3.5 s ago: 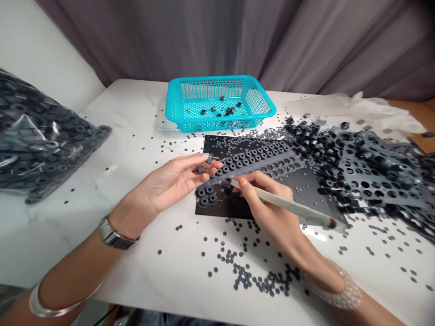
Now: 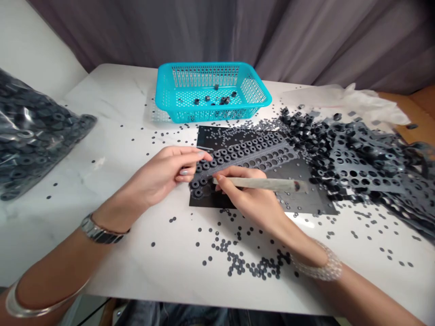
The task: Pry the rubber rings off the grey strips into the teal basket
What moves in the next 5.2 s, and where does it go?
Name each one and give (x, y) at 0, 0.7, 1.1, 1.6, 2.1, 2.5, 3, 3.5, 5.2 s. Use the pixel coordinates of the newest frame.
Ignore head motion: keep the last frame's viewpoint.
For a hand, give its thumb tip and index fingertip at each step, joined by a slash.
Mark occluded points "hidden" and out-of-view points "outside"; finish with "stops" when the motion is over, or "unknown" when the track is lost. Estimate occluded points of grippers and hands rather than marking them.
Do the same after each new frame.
white craft knife: (258, 183) (246, 200) (285, 182) (297, 175) (291, 179) (295, 173) (321, 161) (370, 167) outside
handful of black rubber rings: (196, 160) (188, 159) (182, 158) (187, 149) hidden hidden hidden hidden hidden
left hand: (205, 157)/(208, 161) (206, 185)/(207, 192) (198, 149)/(192, 151) (193, 143)/(192, 144) (216, 40)/(211, 57) (211, 103)/(213, 104) (214, 111)/(213, 122) (194, 91)/(171, 95) (410, 118)/(419, 110)
right hand: (220, 177)/(215, 187) (217, 182)/(209, 187) (241, 164)/(233, 166) (259, 158)/(253, 160) (266, 157)/(254, 162) (273, 152)/(262, 158) (293, 139)/(281, 142) (345, 128)/(326, 133) outside

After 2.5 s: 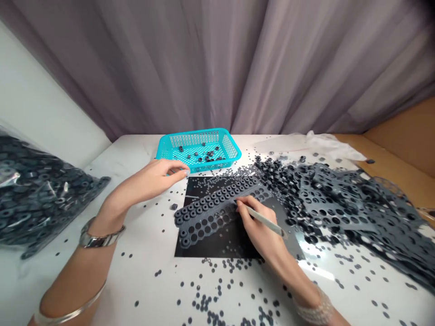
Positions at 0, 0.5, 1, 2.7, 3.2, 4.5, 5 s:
white craft knife: (261, 219) (280, 207) (309, 212) (403, 243) (335, 223) (225, 227) (220, 230)
grey rubber strip with rings: (219, 212) (219, 212) (219, 212) (219, 212) (226, 202) (219, 196) (220, 199)
left hand: (187, 173)/(190, 170) (189, 179)/(192, 182) (176, 165)/(160, 172) (333, 169)/(340, 162) (204, 208)/(208, 212) (190, 228)/(189, 232) (190, 223)/(191, 232)
right hand: (240, 201)/(236, 205) (254, 189)/(250, 190) (283, 182)/(277, 183) (380, 181)/(363, 186) (300, 182)/(303, 177) (199, 222)/(199, 232) (198, 222)/(198, 233)

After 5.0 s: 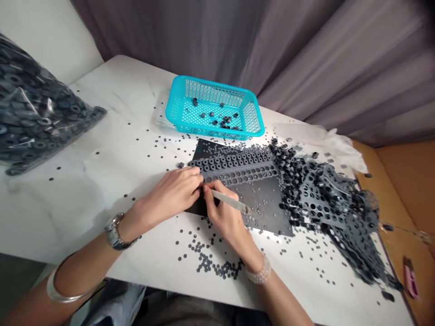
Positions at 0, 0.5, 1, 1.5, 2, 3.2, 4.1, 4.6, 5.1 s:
white craft knife: (228, 199) (235, 197) (253, 195) (242, 184) (232, 191) (264, 188) (260, 188) (257, 190) (256, 189)
left hand: (197, 185)/(196, 192) (196, 167)/(196, 165) (196, 168)/(204, 160) (190, 173)/(199, 170) (195, 182)/(197, 182) (198, 160)/(202, 158) (196, 160)/(199, 155) (224, 99)/(223, 92) (184, 154)/(187, 152)
right hand: (207, 187)/(204, 195) (210, 185)/(207, 196) (226, 180)/(220, 192) (215, 176)/(212, 187) (207, 180)/(205, 190) (237, 172)/(230, 179) (234, 173)/(227, 182) (238, 174)/(230, 186) (233, 177)/(226, 186)

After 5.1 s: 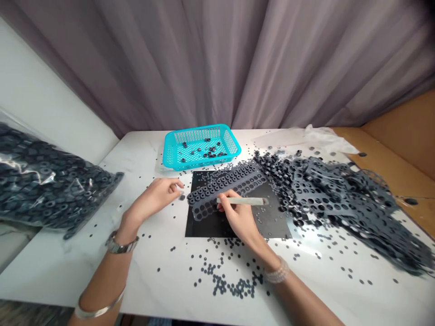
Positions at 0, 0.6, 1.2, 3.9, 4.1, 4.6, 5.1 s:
white craft knife: (243, 200) (228, 213) (244, 219) hidden (330, 217) (271, 186) (274, 190)
grey rubber strip with rings: (226, 189) (226, 189) (226, 189) (197, 206) (201, 204) (198, 208) (198, 208)
left hand: (181, 189)/(184, 186) (182, 194)/(186, 191) (208, 196)/(209, 197) (162, 212)/(175, 194) (186, 205)/(193, 194) (236, 185)/(239, 184) (240, 189)/(243, 186)
right hand: (220, 195)/(219, 205) (211, 208)/(211, 220) (221, 197)/(214, 196) unknown

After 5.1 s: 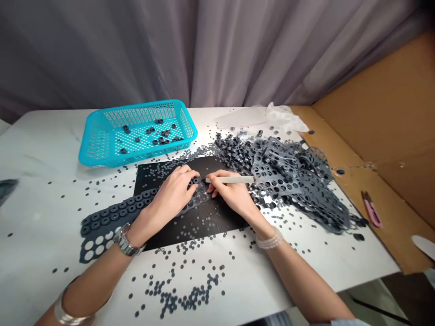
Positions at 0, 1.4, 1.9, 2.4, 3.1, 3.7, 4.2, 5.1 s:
white craft knife: (231, 179) (231, 178) (239, 163) (230, 166) (218, 170) (237, 167) (235, 168) (226, 169)
grey rubber strip with rings: (143, 215) (158, 207) (158, 207) (158, 207) (150, 212) (162, 203) (162, 203) (155, 207)
handful of black rubber rings: hidden (187, 169) (190, 166) hidden hidden (188, 161) (190, 161) hidden
left hand: (196, 182)/(200, 177) (185, 168)/(186, 165) (186, 169)/(189, 165) (185, 172)/(193, 167) (199, 171)/(200, 173) (186, 160)/(187, 156) (188, 160)/(190, 153) (197, 182)/(201, 175)
right hand: (210, 175)/(207, 184) (211, 173)/(207, 180) (218, 153)/(213, 158) (210, 163)/(207, 169) (205, 169)/(201, 175) (217, 161)/(213, 167) (214, 161)/(211, 167) (206, 172)/(206, 181)

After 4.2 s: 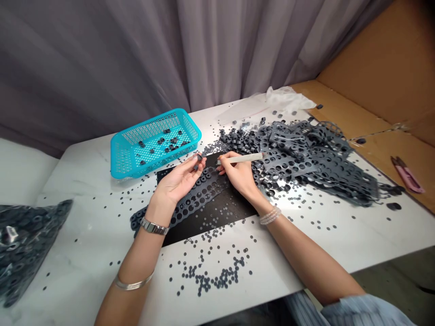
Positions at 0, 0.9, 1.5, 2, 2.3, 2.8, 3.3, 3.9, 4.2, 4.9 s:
white craft knife: (242, 158) (233, 161) (232, 161) (244, 156) (242, 156) (232, 160) (227, 161) (247, 155) (244, 155) (233, 158)
handful of black rubber rings: (199, 159) hidden hidden (194, 167) (194, 170) hidden hidden (186, 163) hidden hidden
left hand: (197, 159)/(197, 153) (210, 178)/(212, 172) (199, 162)/(199, 162) (195, 161)/(196, 158) (193, 168)/(196, 157) (209, 172)/(210, 168) (206, 167)/(207, 167) (188, 156)/(189, 153) (165, 127)/(163, 126) (209, 176)/(213, 171)
right hand: (221, 156)/(220, 162) (215, 167)/(217, 175) (215, 167)/(216, 174) (223, 157)/(220, 164) (221, 158)/(220, 165) (216, 164)/(215, 170) (215, 164)/(213, 170) (226, 155)/(222, 160) (224, 155)/(221, 161) (216, 165)/(214, 172)

